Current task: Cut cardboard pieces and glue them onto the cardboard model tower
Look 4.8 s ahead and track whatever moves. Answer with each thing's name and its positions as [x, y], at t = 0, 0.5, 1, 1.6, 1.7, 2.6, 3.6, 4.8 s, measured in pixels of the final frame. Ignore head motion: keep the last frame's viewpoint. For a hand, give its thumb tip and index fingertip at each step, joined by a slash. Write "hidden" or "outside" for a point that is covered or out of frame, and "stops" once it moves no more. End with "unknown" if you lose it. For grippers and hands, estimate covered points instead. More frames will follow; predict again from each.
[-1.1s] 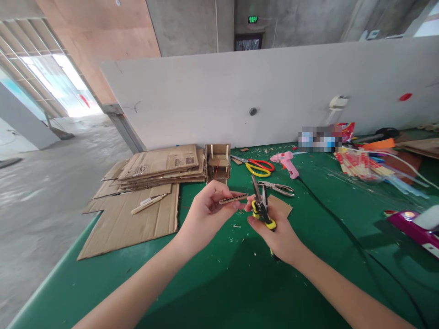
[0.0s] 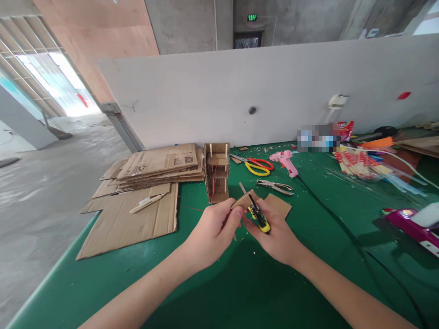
yellow and black snips: [257, 213] [258, 212] [260, 213] [257, 214] [257, 214] [257, 215] [278, 192] [274, 197]
small cardboard strip: [244, 201] [240, 201] [241, 203] [233, 196] [234, 197] [236, 201] [221, 226] hidden
left hand: [242, 207]/[238, 225] [239, 207]/[232, 225] [241, 208]/[231, 226] [232, 201]/[231, 218] [232, 202]/[230, 220] [235, 207]/[230, 224] [224, 223]/[204, 234] [242, 214]/[247, 214]
right hand: [244, 219]/[241, 210] [246, 216]/[245, 209] [248, 215]/[253, 219] [246, 219]/[246, 212] [246, 219]/[245, 213] [247, 220]/[253, 223] [270, 202]/[279, 192] [237, 157]/[238, 153]

